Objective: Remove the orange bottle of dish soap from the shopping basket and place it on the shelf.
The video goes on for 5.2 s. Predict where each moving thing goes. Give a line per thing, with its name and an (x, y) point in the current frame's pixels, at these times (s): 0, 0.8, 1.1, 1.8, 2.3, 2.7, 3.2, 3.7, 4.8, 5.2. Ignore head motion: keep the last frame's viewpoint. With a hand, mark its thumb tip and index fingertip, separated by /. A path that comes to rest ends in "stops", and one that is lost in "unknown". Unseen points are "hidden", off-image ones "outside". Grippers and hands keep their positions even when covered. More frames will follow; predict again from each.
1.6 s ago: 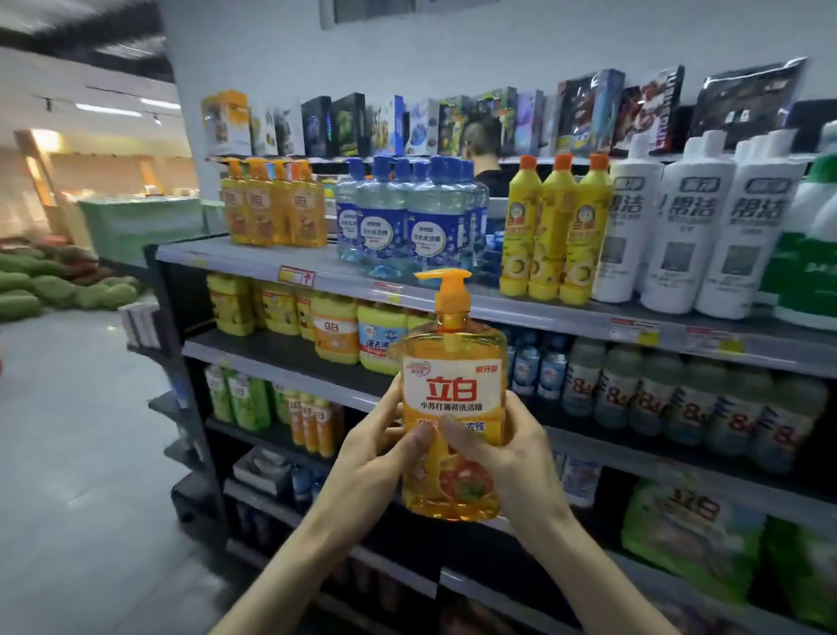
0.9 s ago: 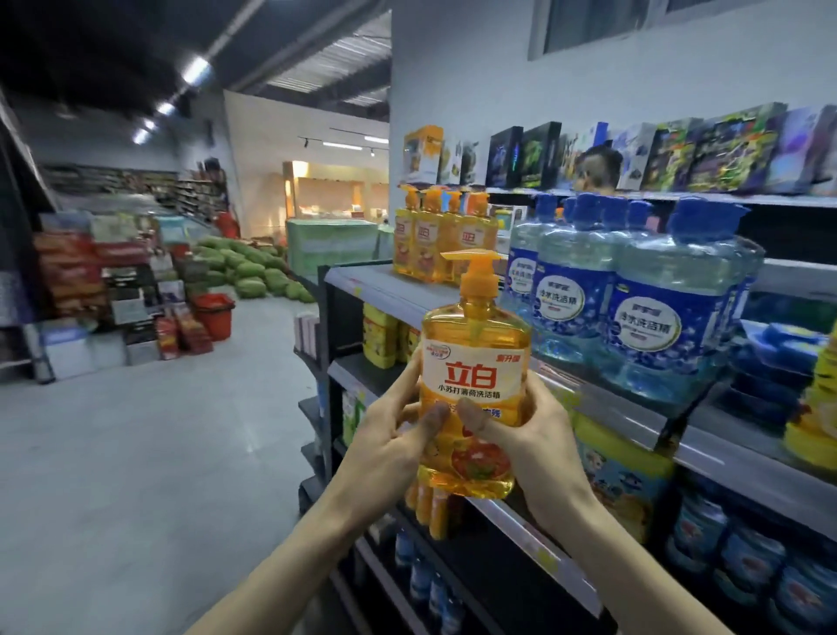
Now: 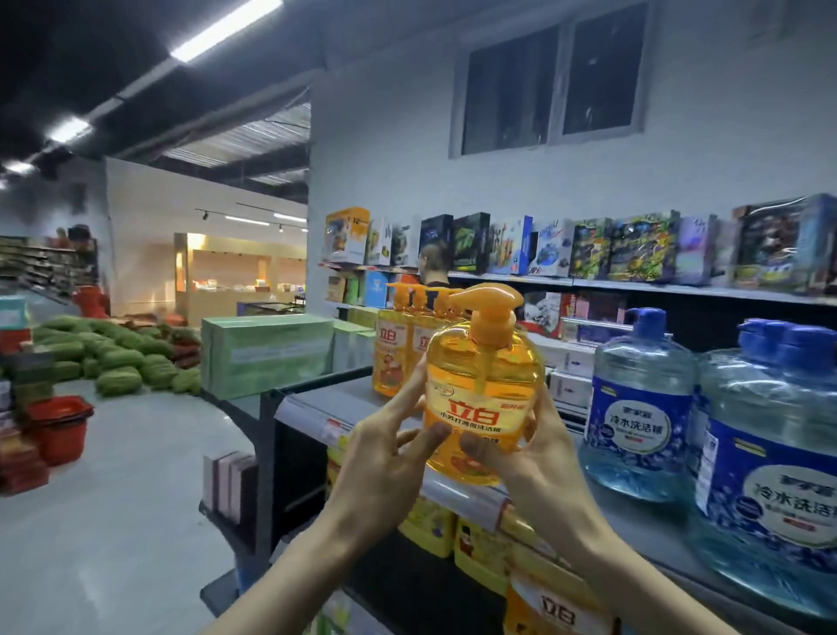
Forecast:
orange dish soap pump bottle: (480, 399) (482, 378) (481, 377) (479, 368) (478, 366) (478, 366) (479, 368) (479, 368) hidden hidden
left hand: (442, 415)/(428, 355) (466, 367)/(452, 332) (459, 396)/(453, 359) (459, 426)/(463, 395) (463, 427)/(464, 400) (463, 427)/(461, 394) (456, 424)/(457, 398) (675, 548)/(664, 502) unknown
right hand: (457, 439)/(490, 375) (462, 382)/(484, 355) (465, 400)/(471, 381) (476, 393)/(487, 398) (484, 398)/(492, 408) (483, 399)/(497, 409) (475, 419)/(492, 418) (703, 594)/(726, 578) unknown

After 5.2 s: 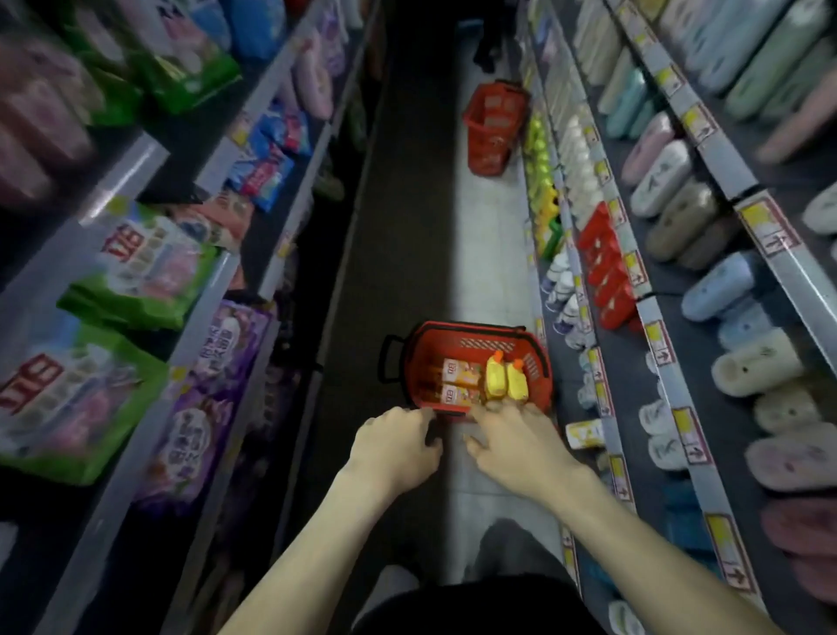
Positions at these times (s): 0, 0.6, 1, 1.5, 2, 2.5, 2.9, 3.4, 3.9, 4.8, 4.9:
yellow detergent jug with orange pump: (496, 377) (496, 377) (496, 377) (496, 377) (496, 377) (495, 376) (498, 377) (518, 345) (546, 270) (581, 78) (569, 71)
left hand: (441, 434)/(435, 415) (490, 348)/(485, 349) (495, 336)/(489, 336) (480, 356)/(474, 356) (496, 372)/(495, 378) (494, 379)/(500, 378) (499, 383)/(501, 382) (511, 347)/(524, 349) (530, 273)/(517, 260) (591, 58)/(578, 33) (577, 49)/(565, 27)
right hand: (465, 432)/(472, 416) (518, 353)/(520, 353) (524, 337)/(525, 335) (515, 366)/(517, 366) (499, 374)/(505, 374) (494, 366)/(494, 373) (498, 366)/(499, 375) (519, 334)/(519, 347) (553, 238)/(562, 260) outside outside

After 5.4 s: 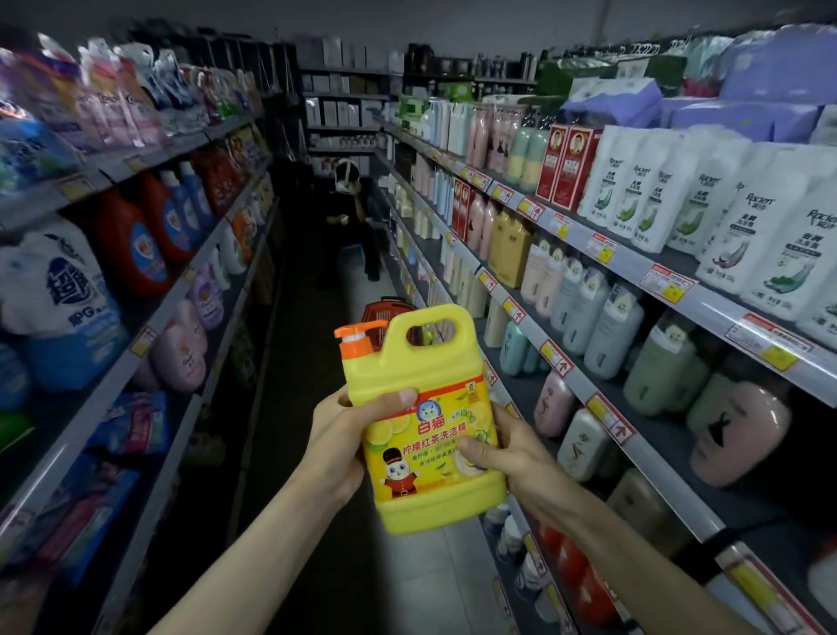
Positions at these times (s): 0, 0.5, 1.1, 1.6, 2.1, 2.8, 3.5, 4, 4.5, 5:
yellow detergent jug with orange pump: (424, 423) (368, 443) outside hidden hidden hidden hidden hidden hidden hidden
left hand: (418, 403)/(406, 382) (334, 463)/(324, 435) outside unknown
right hand: (451, 444)/(453, 412) (385, 461)/(388, 432) outside unknown

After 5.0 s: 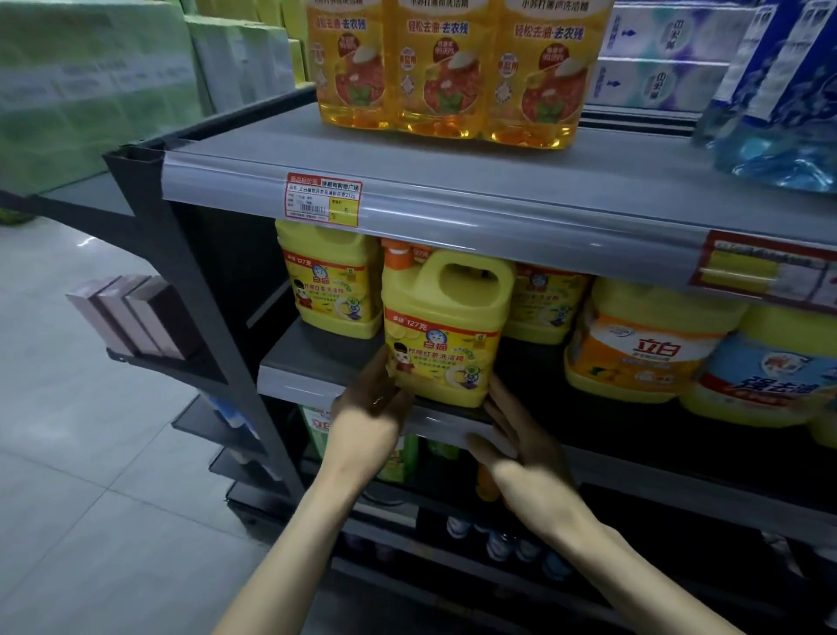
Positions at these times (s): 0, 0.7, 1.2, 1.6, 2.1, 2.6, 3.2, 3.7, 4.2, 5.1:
yellow detergent jug with orange pump: (443, 327) (422, 297) (423, 292) (422, 294) (426, 296) (426, 296) hidden hidden hidden hidden
left hand: (404, 389)/(406, 342) (399, 344)/(397, 311) (405, 344)/(386, 303) (401, 348)/(377, 303) (436, 379)/(437, 353) (770, 545)/(729, 543) outside outside outside outside
right hand: (462, 434)/(486, 368) (430, 388)/(459, 319) (433, 380)/(466, 312) (433, 386)/(468, 316) (463, 379)/(472, 343) (789, 565)/(763, 544) outside outside unknown

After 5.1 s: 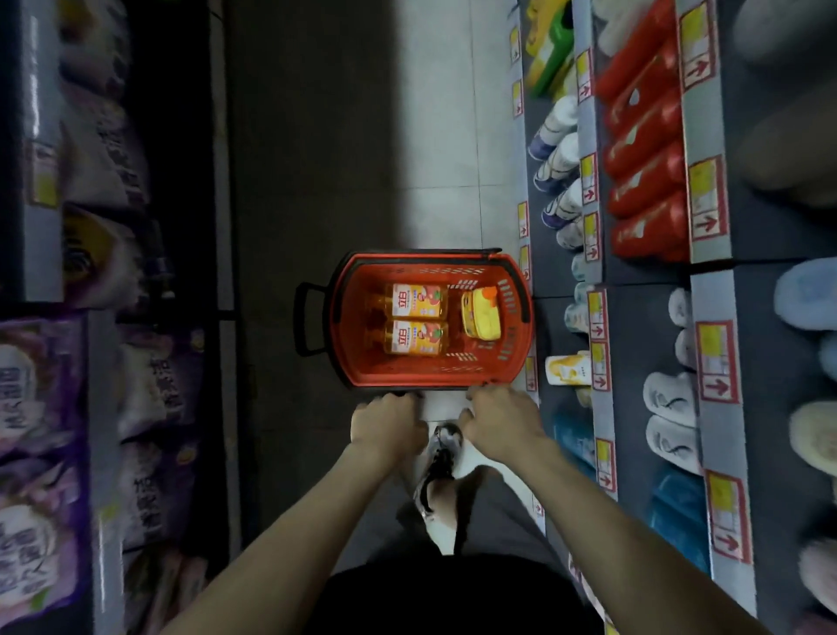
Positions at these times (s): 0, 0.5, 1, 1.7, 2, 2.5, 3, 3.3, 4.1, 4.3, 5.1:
yellow detergent jug with orange pump: (481, 313) (481, 313) (481, 313) (482, 310) (488, 317) (488, 305) (497, 308) (560, 295) outside outside hidden
left hand: (417, 420)/(409, 413) (456, 328)/(448, 327) (486, 341)/(485, 323) (488, 337)/(483, 327) (492, 342)/(487, 335) (499, 331)/(499, 329) (487, 331)/(498, 328) (478, 324)/(448, 285) unknown
right hand: (466, 405)/(473, 396) (491, 331)/(495, 325) (498, 341)/(506, 351) (481, 314)/(487, 318) (487, 321)/(490, 324) (492, 312)/(502, 318) (479, 300)/(533, 320) (557, 280)/(659, 298) unknown

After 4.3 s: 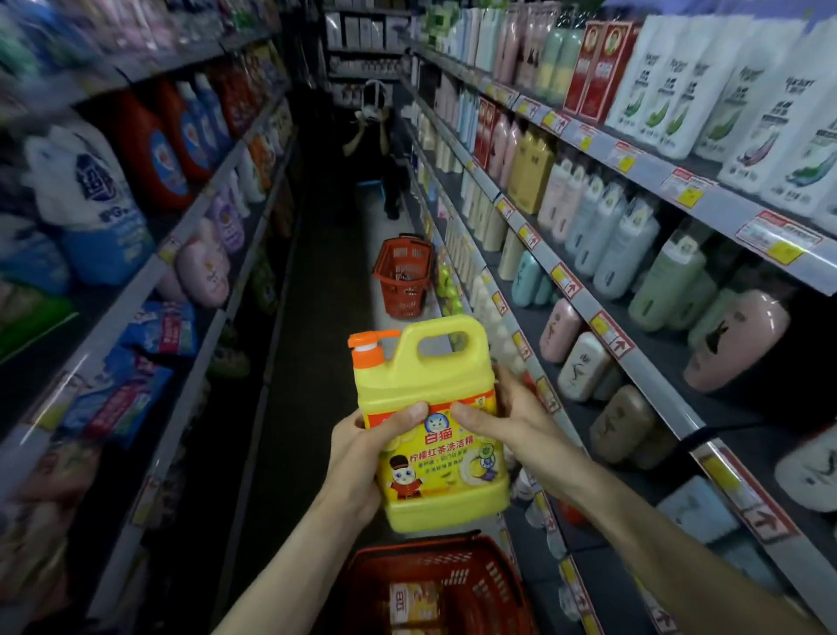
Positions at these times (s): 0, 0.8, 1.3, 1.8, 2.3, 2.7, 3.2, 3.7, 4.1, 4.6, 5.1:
yellow detergent jug with orange pump: (433, 426) outside hidden hidden hidden hidden hidden hidden hidden hidden hidden
left hand: (430, 419)/(420, 403) outside unknown
right hand: (450, 410)/(461, 368) (217, 625)/(198, 572) unknown

